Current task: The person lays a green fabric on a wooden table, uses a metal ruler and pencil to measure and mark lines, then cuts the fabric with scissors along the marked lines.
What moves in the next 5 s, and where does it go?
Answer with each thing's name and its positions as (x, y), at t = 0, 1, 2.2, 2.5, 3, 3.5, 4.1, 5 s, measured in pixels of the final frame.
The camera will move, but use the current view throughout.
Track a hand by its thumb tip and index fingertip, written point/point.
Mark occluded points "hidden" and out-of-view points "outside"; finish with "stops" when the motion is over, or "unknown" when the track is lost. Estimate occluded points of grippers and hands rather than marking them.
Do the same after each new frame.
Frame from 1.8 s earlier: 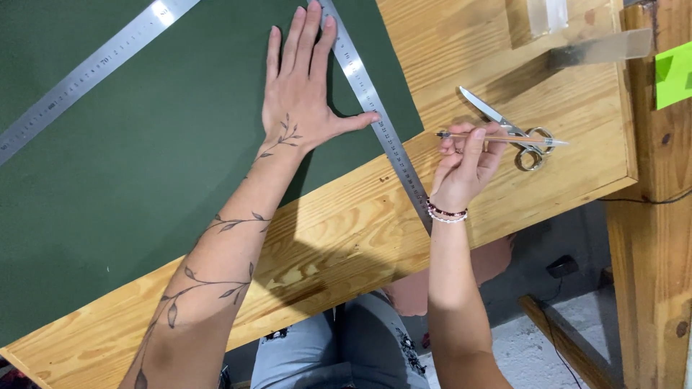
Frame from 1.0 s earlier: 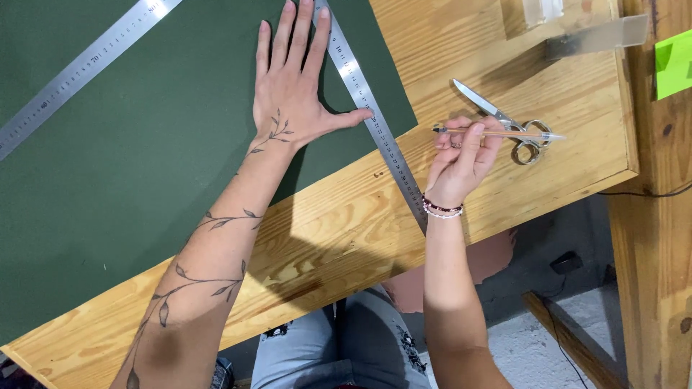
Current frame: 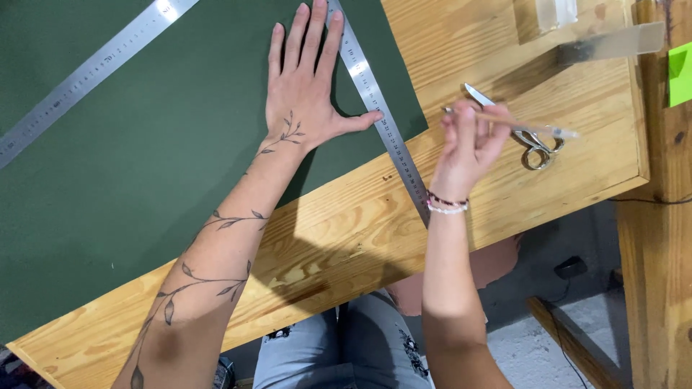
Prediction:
short metal ruler: (404, 165) (360, 74) (360, 76) (359, 77) (373, 102) (364, 88) (363, 90) (403, 155)
orange pen: (511, 122) (435, 90) (432, 93) (431, 93) (471, 36) hidden hidden (421, 207)
right hand: (467, 109)/(479, 106) (381, 72)/(381, 66) (381, 73)/(377, 66) (381, 74)/(379, 65) (407, 17)/(412, 11) outside outside (422, 182)/(411, 169)

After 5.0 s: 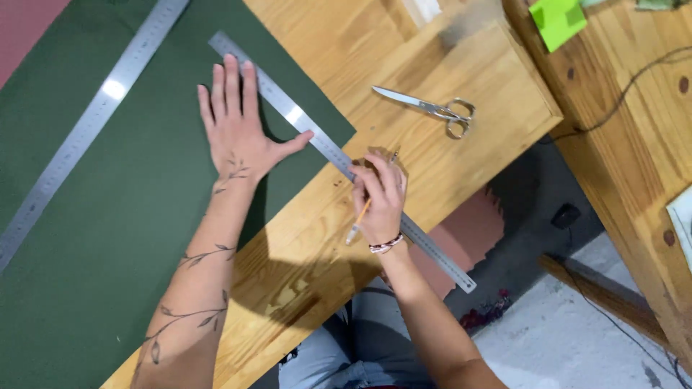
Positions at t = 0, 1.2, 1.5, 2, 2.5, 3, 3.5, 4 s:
short metal ruler: (341, 161) (341, 164) (308, 145) (242, 262) (143, 369) outside outside outside
orange pen: (371, 200) (374, 209) (327, 180) (331, 151) (272, 176) (165, 320) (150, 338) (149, 337)
left hand: (315, 133)/(247, 64) (318, 132)/(245, 65) (313, 141)/(240, 69) (206, 237)/(110, 199) (113, 340)/(7, 314) (80, 368)/outside (42, 377)/outside outside
right hand: (365, 179)/(351, 170) (363, 185)/(355, 172) (317, 150)/(307, 125) (316, 127)/(321, 103) (276, 166)/(261, 152) (145, 305)/(133, 290) (121, 323)/(121, 303) (124, 321)/(120, 304)

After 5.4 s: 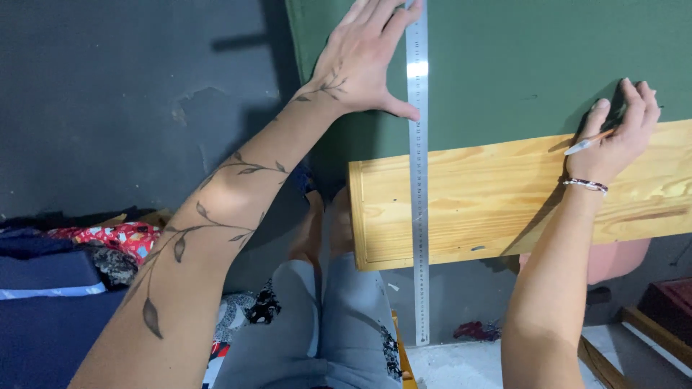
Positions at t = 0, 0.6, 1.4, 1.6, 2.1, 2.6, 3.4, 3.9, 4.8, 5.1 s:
orange pen: (601, 135) (601, 133) (601, 135) (601, 135) (522, 108) (530, 107) (545, 105) (511, 82) (503, 84) (501, 87)
right hand: (610, 102)/(624, 81) (608, 101)/(622, 79) (609, 101)/(623, 80) (610, 101)/(623, 81) (552, 57)/(553, 24) unknown

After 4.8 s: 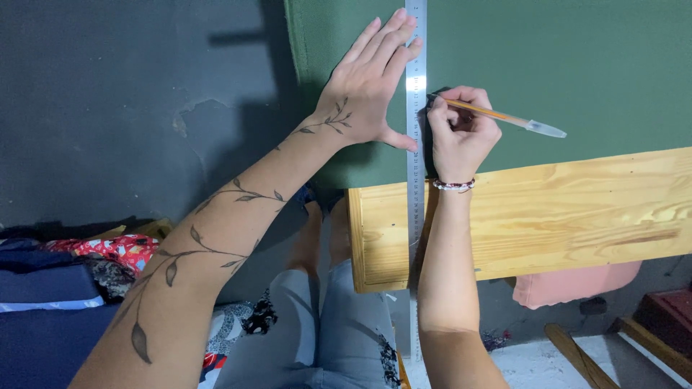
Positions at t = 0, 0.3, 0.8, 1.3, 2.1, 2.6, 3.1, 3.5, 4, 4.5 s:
short metal ruler: (415, 178) (416, 178) (415, 179) (414, 180) (415, 182) (415, 180) (413, 183) (415, 196) (470, 204) (536, 173)
orange pen: (497, 116) (495, 119) (492, 118) (491, 118) (536, 55) outside outside (553, 137) (465, 285) (601, 280)
left hand: (418, 156)/(416, 45) (417, 158)/(416, 45) (416, 158)/(417, 46) (414, 158)/(417, 44) (416, 154)/(418, 42) (419, 151)/(416, 44) (417, 152)/(414, 46) (422, 154)/(422, 44) (467, 157)/(440, 64) (519, 150)/(461, 90)
right hand: (445, 104)/(443, 100) (445, 106)/(443, 101) (441, 103)/(442, 100) (441, 106)/(442, 100) (474, 35)/(491, 30) outside outside (511, 91)/(505, 94) (458, 257)/(488, 244) (594, 256)/(633, 242)

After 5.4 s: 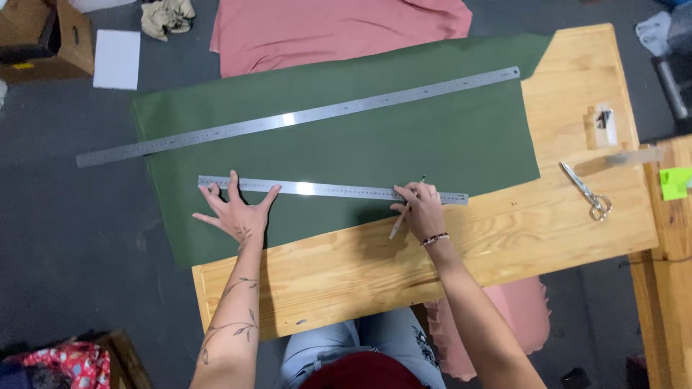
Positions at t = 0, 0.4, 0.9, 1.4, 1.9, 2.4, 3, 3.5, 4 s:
short metal ruler: (331, 191) (326, 188) (328, 188) (324, 175) (312, 95) (340, 92) stops
long metal ruler: (303, 116) (303, 116) (303, 116) (303, 116) (303, 116) (312, 126) (334, 185) (337, 185) (348, 181)
orange pen: (405, 211) (397, 196) (395, 194) (377, 225) (377, 224) (379, 223) (488, 167) (493, 170) (497, 168)
left hand: (281, 188)/(235, 172) (276, 188)/(243, 182) (283, 190)/(266, 182) (285, 175)/(271, 174) (267, 106)/(258, 102) (320, 142)/(310, 122) (344, 201)/(337, 180) (304, 200)/(269, 189) (308, 201)/(270, 191)
right hand: (391, 204)/(395, 188) (384, 193)/(389, 184) (384, 194)/(391, 184) (368, 217)/(358, 211) (368, 219)/(357, 211) (372, 214)/(363, 207) (481, 153)/(496, 138) (484, 155)/(497, 144) (488, 155)/(500, 142)

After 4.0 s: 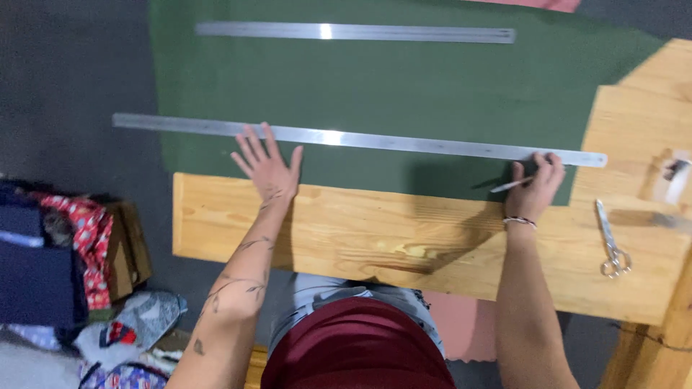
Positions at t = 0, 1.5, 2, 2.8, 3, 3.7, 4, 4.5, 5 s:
long metal ruler: (357, 139) (368, 144) (370, 141) (378, 142) (377, 143) (381, 141) (384, 142) (390, 141) (371, 142)
orange pen: (519, 182) (538, 181) (540, 179) (541, 182) (541, 182) (546, 181) (545, 182) (547, 181) (539, 182)
left hand: (300, 147)/(263, 124) (323, 153)/(292, 130) (322, 151)/(293, 129) (288, 144)/(236, 141) (288, 145)/(237, 142) (289, 145)/(239, 140) (289, 145)/(239, 140) (295, 142)/(238, 139) (314, 150)/(244, 142)
right hand: (516, 164)/(535, 154) (543, 158)/(565, 149) (543, 157)/(564, 146) (550, 159)/(562, 149) (550, 160)/(561, 150) (551, 160)/(563, 150) (551, 161)/(564, 150) (552, 161)/(566, 150) (546, 162)/(564, 152)

